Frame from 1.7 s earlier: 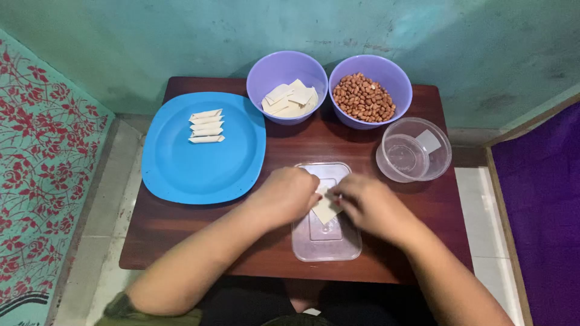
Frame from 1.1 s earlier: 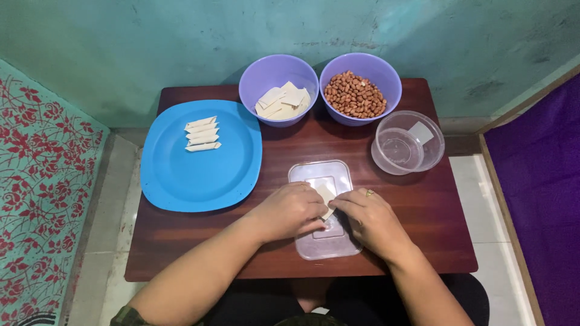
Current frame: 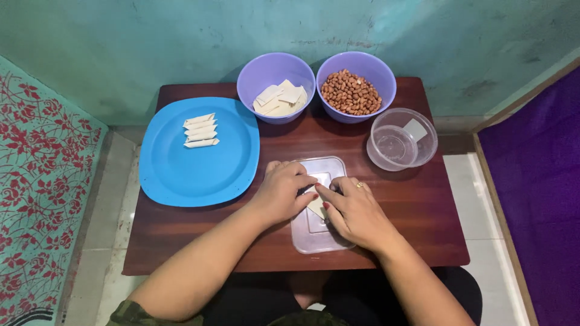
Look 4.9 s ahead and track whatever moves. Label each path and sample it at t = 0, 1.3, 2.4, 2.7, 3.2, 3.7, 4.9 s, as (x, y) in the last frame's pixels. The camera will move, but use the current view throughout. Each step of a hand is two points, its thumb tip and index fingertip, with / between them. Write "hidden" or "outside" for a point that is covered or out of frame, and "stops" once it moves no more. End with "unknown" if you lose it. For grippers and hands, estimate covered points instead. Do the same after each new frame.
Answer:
left hand: (313, 197)/(315, 184) (312, 195)/(311, 190) (311, 193)/(309, 190) (311, 194)/(309, 191) (311, 205)/(312, 200) (311, 208)/(307, 207) (315, 211)/(312, 208)
right hand: (327, 206)/(318, 191) (325, 206)/(321, 189) (364, 92)/(365, 92) (349, 161)/(352, 157) (327, 213)/(322, 211) (332, 211)/(325, 210) (339, 209)/(336, 199)

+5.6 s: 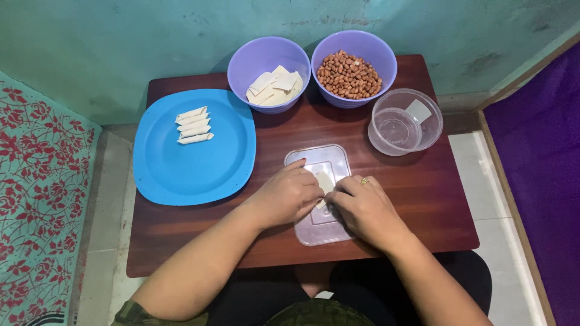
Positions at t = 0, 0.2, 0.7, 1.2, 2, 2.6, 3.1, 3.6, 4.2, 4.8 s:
pale square dough wrapper: (324, 187) (324, 187) (327, 189) (327, 195) (326, 198) (326, 197) (327, 200) stops
left hand: (320, 202)/(320, 197) (320, 203)/(320, 198) (325, 214)/(326, 208) (326, 219)/(330, 213) (322, 219)/(320, 215) (327, 217)/(329, 215) (327, 214)/(328, 214) (327, 212)/(330, 205) (328, 210)/(333, 202) (328, 217)/(326, 210)
right hand: (337, 202)/(331, 201) (337, 201)/(331, 200) (343, 206)/(336, 202) (341, 219)/(336, 211) (339, 218)/(332, 214) (335, 215)/(333, 211) (340, 222)/(335, 214) (336, 216)/(334, 212) stops

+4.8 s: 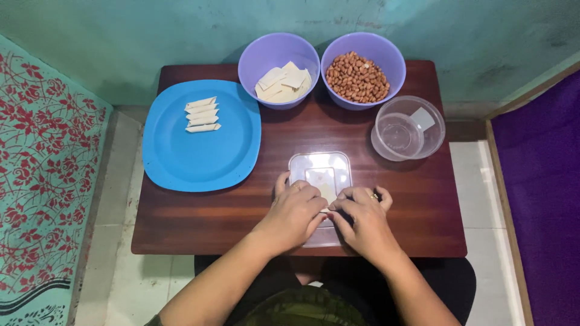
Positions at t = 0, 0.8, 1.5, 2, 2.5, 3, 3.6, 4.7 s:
right hand: (332, 216)/(333, 211) (335, 214)/(329, 211) (333, 212)/(331, 208) (332, 212)/(331, 207) (331, 211)/(330, 206) (427, 160)/(407, 142) (417, 166)/(395, 142) (354, 207)/(330, 201)

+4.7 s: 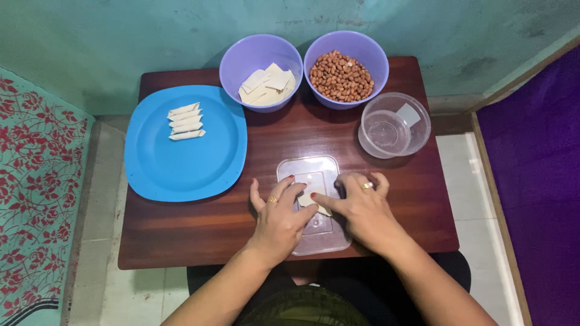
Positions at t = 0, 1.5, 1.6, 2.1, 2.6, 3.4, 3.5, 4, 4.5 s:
left hand: (306, 211)/(314, 211) (301, 215)/(314, 211) (302, 214)/(314, 211) (303, 212)/(314, 210) (306, 210)/(313, 210) (310, 212)/(308, 212) (307, 206)/(304, 211) (310, 205)/(303, 205) (307, 204)/(304, 203)
right hand: (345, 206)/(320, 202) (370, 220)/(325, 202) (366, 222)/(328, 203) (373, 226)/(328, 203) (337, 208)/(316, 201) (332, 219)/(333, 199) (333, 216)/(334, 194) (340, 191)/(319, 175) (310, 182)/(294, 172)

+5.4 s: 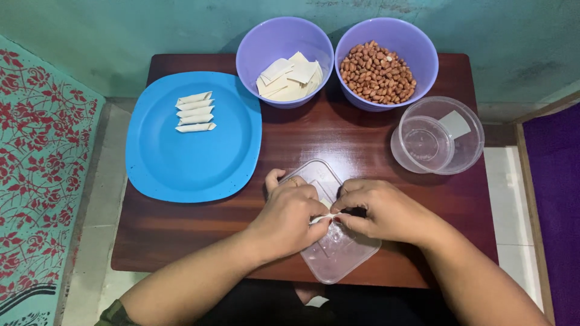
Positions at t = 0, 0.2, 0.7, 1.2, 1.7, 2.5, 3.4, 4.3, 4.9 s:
pale square dough wrapper: (325, 216) (325, 217) (328, 216) (327, 215) (327, 213) (328, 210) (325, 208) (331, 200) (337, 144)
left hand: (328, 221)/(323, 218) (327, 222)/(325, 216) (324, 221)/(315, 221) (325, 219)/(321, 215) (326, 218)/(319, 213) (323, 216)/(318, 212) (324, 215)/(318, 209) (326, 207)/(316, 206) (335, 145)/(332, 154)
right hand: (336, 220)/(337, 215) (337, 219)/(338, 215) (337, 217)/(342, 216) (335, 218)/(339, 214) (335, 216)/(341, 210) (336, 217)/(332, 207) (332, 212)/(338, 208) (340, 196)/(334, 188) (376, 152)/(359, 114)

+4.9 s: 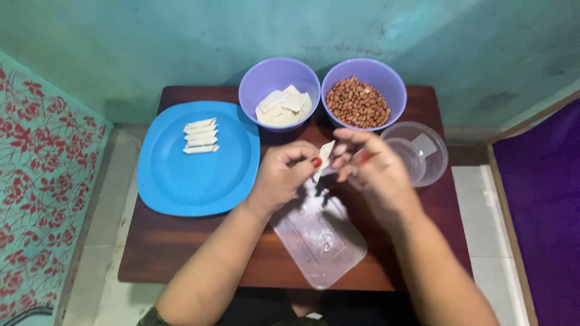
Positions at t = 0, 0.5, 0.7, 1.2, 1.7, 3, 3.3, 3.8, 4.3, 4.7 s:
pale square dough wrapper: (323, 160) (325, 171) (326, 171) (324, 178) (322, 169) (319, 169) (325, 165) (324, 177) (326, 172) (326, 171)
left hand: (321, 161)/(319, 168) (324, 169)/(325, 180) (325, 172)/(326, 179) (331, 181)/(331, 179) (327, 168)/(326, 170) (326, 169)/(332, 163) (321, 171)/(321, 150) (322, 181)/(323, 151) (331, 183)/(332, 163) (330, 184)/(328, 165)
right hand: (353, 165)/(340, 136) (321, 176)/(320, 162) (323, 174)/(322, 163) (340, 172)/(329, 158) (327, 175)/(328, 152) (331, 175)/(327, 150) (328, 179)/(328, 148) (324, 183)/(319, 169) (325, 177)/(325, 168) (328, 174)/(328, 168)

